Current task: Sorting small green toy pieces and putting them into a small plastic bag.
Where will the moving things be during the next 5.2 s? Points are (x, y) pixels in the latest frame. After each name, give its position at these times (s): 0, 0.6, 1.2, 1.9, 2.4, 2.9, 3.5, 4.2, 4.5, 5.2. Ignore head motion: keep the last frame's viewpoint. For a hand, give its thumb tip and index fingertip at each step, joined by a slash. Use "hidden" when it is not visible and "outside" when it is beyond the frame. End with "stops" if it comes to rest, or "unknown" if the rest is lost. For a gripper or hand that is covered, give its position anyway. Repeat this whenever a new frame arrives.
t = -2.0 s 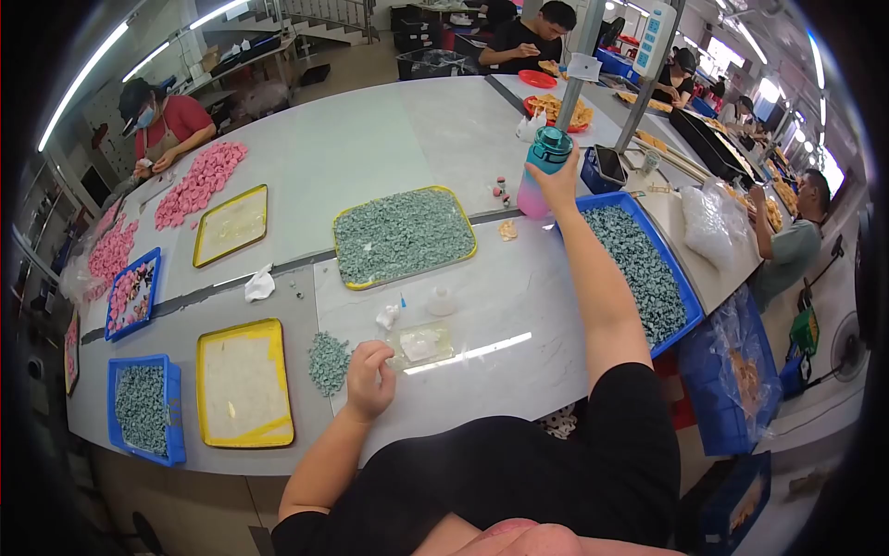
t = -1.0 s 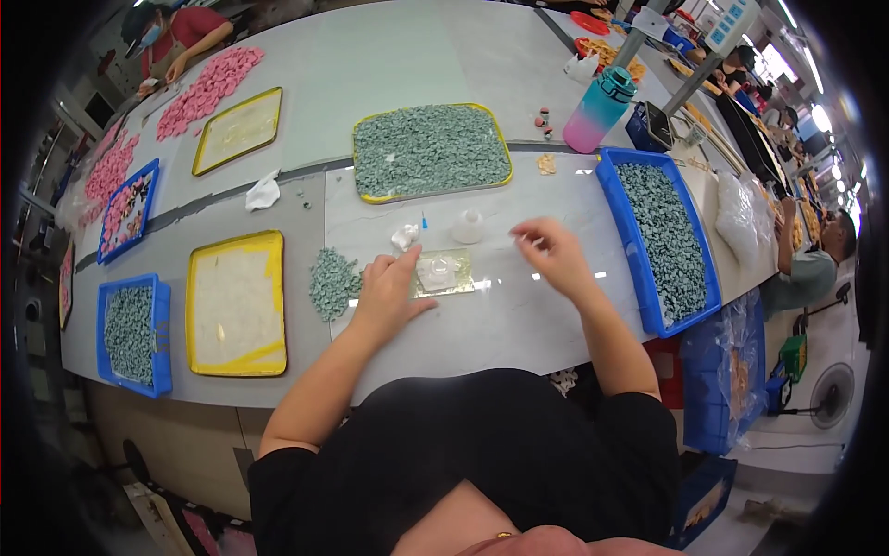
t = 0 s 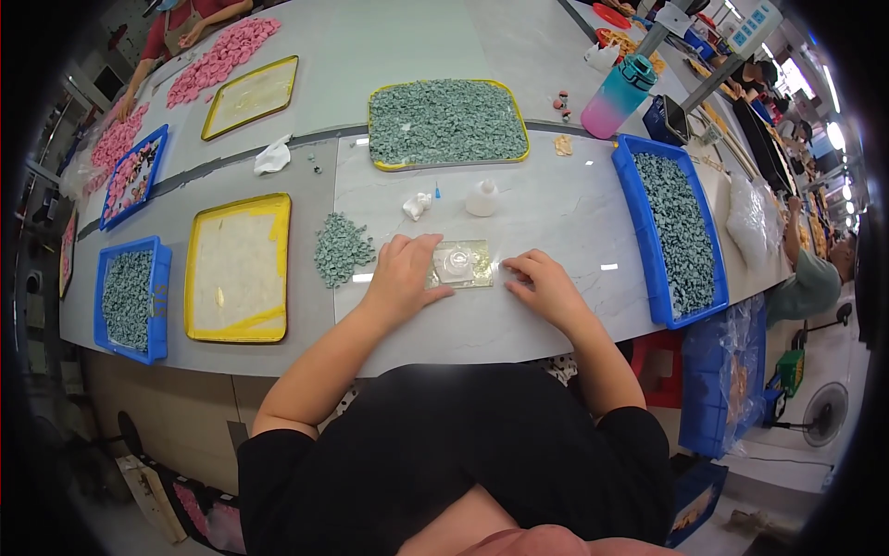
handful of dark green toy pieces: hidden hidden (693, 266) (689, 226) (581, 242) (586, 252) stops
left hand: (446, 291)/(441, 238) (509, 297)/(512, 238) (573, 305)/(583, 255) (528, 297)/(531, 241) (503, 295)/(500, 238) unknown
right hand: (512, 286)/(506, 266) (711, 268)/(739, 246) (728, 264)/(733, 253) (729, 216)/(726, 219) (616, 245)/(622, 236) (658, 228)/(657, 208) (601, 211)/(578, 195) (654, 244)/(648, 228) (674, 246)/(664, 236) (707, 224)/(709, 222)

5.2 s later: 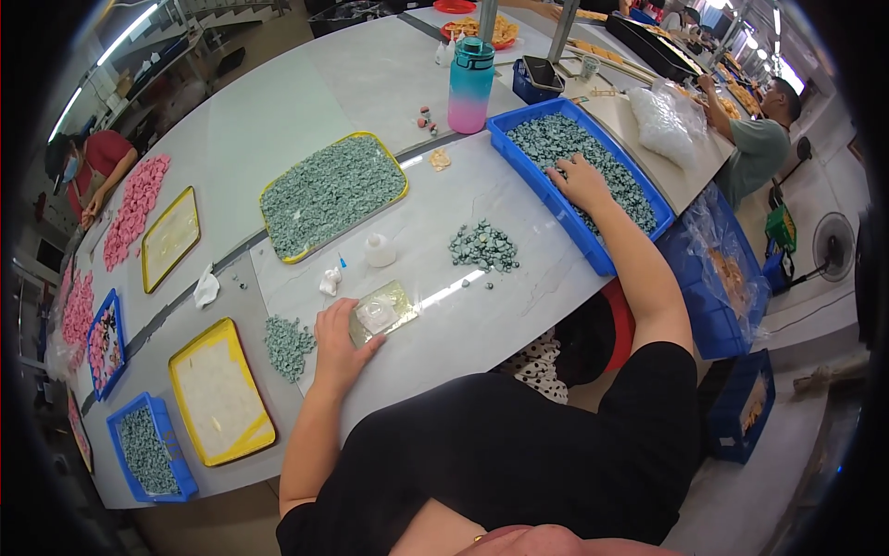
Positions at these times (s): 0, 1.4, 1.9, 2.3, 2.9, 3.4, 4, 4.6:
handful of dark green toy pieces: (483, 247) (483, 247) (464, 250) (444, 249) stops
right hand: (551, 171)/(558, 166) (481, 269)/(487, 213) (464, 262)/(460, 214) (562, 196)/(575, 187) (493, 190)/(505, 195) (423, 270)/(430, 265) (415, 276)/(416, 267) (443, 251)/(432, 241)

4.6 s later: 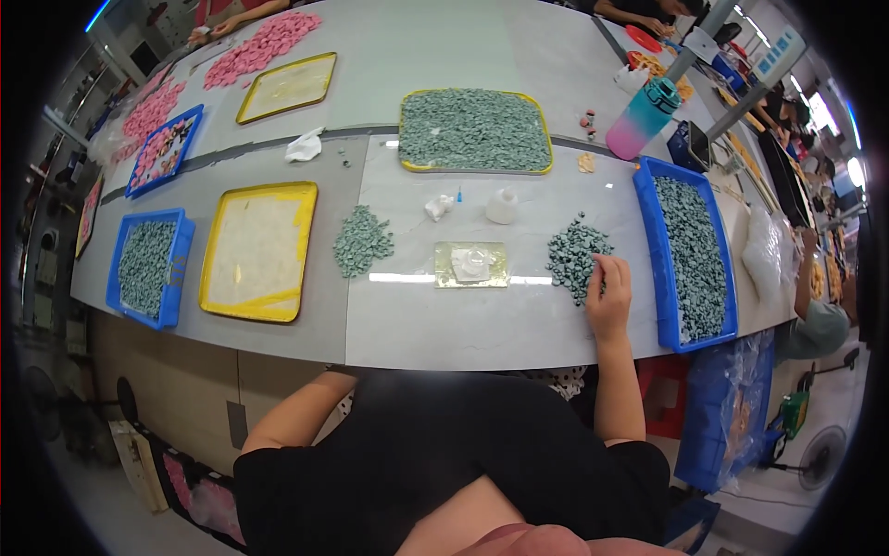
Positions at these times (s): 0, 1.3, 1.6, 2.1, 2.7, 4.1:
small white tissue wad: (439, 207) (441, 205) (448, 193) (439, 184) stops
left hand: (391, 377)/(390, 374) (427, 219)/(428, 209) (442, 202)/(440, 194) (497, 261)/(516, 251) (486, 254)/(502, 255) (482, 271)/(495, 271)
right hand: (599, 268)/(598, 255) (554, 258)/(555, 246) (549, 266)/(545, 260) (510, 254)/(511, 253) (499, 261)/(499, 263) (489, 274)/(493, 274)

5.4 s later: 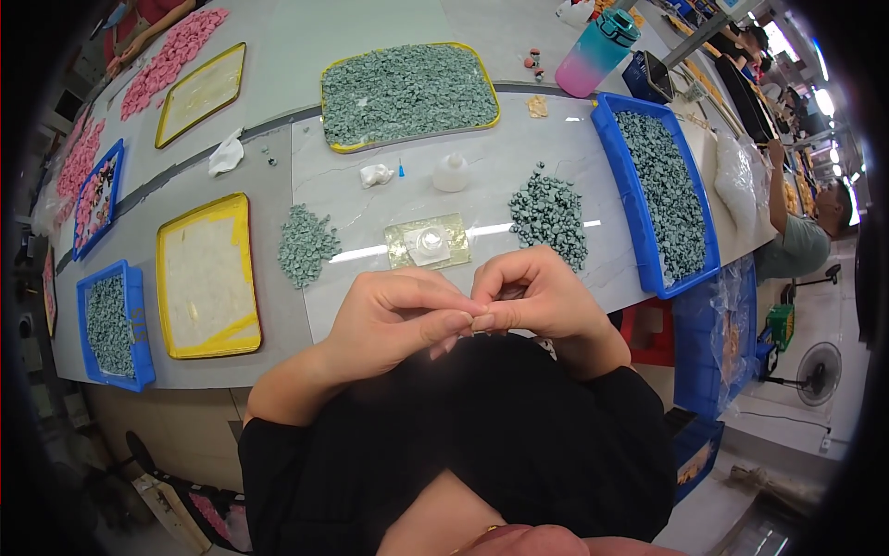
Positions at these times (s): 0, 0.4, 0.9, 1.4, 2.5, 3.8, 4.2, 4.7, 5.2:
left hand: (462, 321)/(475, 313) (469, 333)/(483, 325) (471, 320)/(488, 314) (469, 324)/(489, 312) (473, 336)/(495, 328) (463, 345)/(485, 332) (467, 351)/(485, 339) (458, 345)/(478, 334) (483, 358)/(503, 341)
right hand: (475, 325)/(478, 315) (483, 330)/(478, 321) (482, 333)/(484, 319) (487, 325)/(486, 315) (492, 341)/(492, 327) (482, 347)/(482, 331) (481, 352)/(481, 336) (477, 351)/(477, 335) (511, 366)/(509, 371)

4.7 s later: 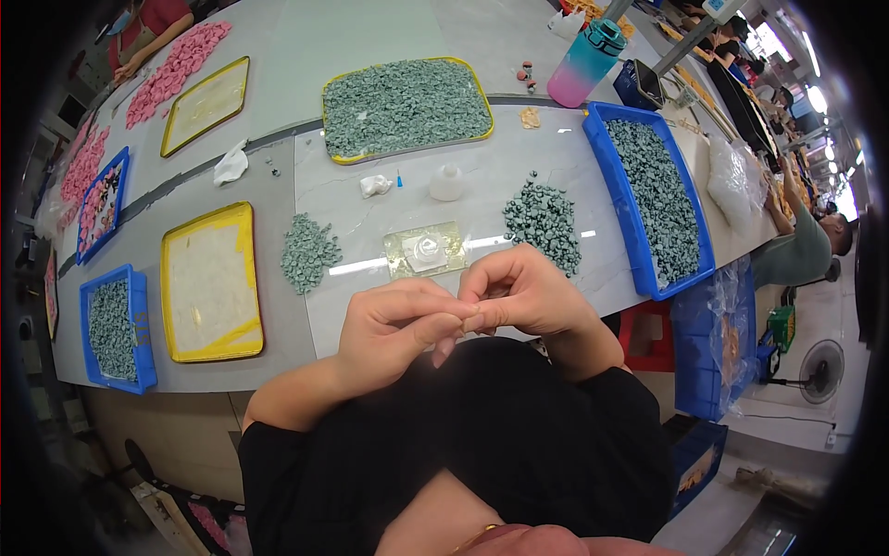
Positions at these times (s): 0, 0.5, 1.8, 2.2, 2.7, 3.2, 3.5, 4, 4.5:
left hand: (449, 321)/(468, 313) (473, 337)/(491, 319) (440, 348)/(464, 322) (433, 330)/(445, 315) (447, 333)/(452, 319) (456, 330)/(467, 318) (460, 329)/(468, 319) (421, 322)/(427, 324) (371, 352)/(353, 330)
right hand: (467, 327)/(467, 315) (499, 340)/(499, 350) (478, 336)/(485, 362) (455, 337)/(458, 361) (464, 332)/(478, 360) (470, 324)/(488, 355) (476, 322)/(490, 352) (455, 334)/(469, 363) (522, 317)/(521, 333)

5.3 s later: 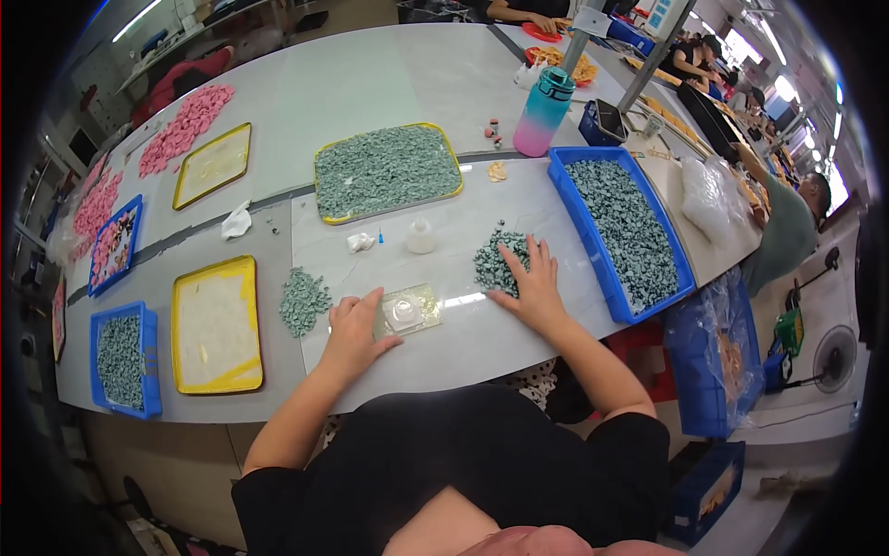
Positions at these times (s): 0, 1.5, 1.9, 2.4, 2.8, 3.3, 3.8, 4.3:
handful of light green toy pieces: hidden hidden hidden hidden hidden hidden (141, 378) (211, 271)
left hand: (395, 344)/(379, 291) (230, 335)/(227, 331) (224, 373)/(223, 367) (219, 356)/(217, 350) (237, 357)/(228, 358) (199, 342)/(194, 357) (120, 357)/(149, 379) (195, 252)/(198, 270)
right hand: (493, 296)/(504, 249) (360, 302)/(366, 273) (415, 299)/(415, 277) (365, 310)/(356, 290) (396, 337)/(386, 322) (398, 380)/(383, 365) (397, 385)/(383, 370) (464, 274)/(450, 274)

